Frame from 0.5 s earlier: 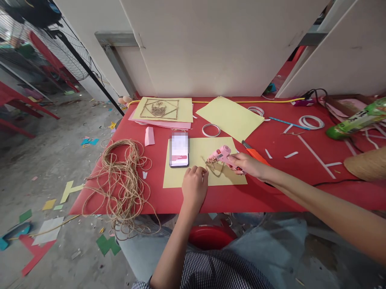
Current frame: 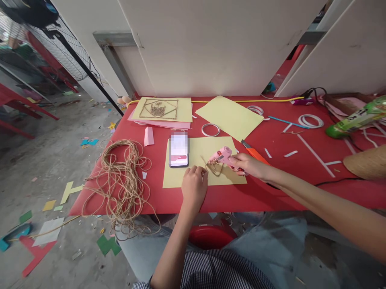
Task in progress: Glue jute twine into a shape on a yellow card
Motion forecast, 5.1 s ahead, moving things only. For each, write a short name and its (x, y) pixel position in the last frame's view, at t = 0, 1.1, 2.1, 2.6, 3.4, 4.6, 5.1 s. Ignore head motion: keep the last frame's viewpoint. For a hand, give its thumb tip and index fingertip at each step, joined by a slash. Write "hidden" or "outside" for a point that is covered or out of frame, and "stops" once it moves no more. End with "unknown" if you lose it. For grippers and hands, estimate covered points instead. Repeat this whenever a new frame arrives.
pink hot glue gun: (228, 157) (229, 156) (229, 157) (236, 158) (297, 165) (293, 170) (293, 170)
left hand: (204, 172)/(205, 174) (204, 172)/(205, 175) (204, 172)/(204, 175) (203, 172)/(204, 175) (199, 156)/(200, 159) stops
right hand: (223, 159)/(233, 166) (225, 156)/(232, 167) (225, 158)/(232, 169) (233, 159)/(233, 171) (296, 172)/(297, 168) (216, 176)/(210, 168) (214, 176)/(206, 170)

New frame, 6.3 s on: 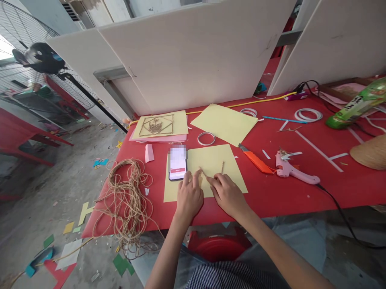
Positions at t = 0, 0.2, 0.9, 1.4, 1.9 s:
right hand: (213, 185)/(204, 177) (213, 185)/(205, 178) (214, 185)/(206, 180) (218, 191)/(209, 182) (222, 193)/(214, 183)

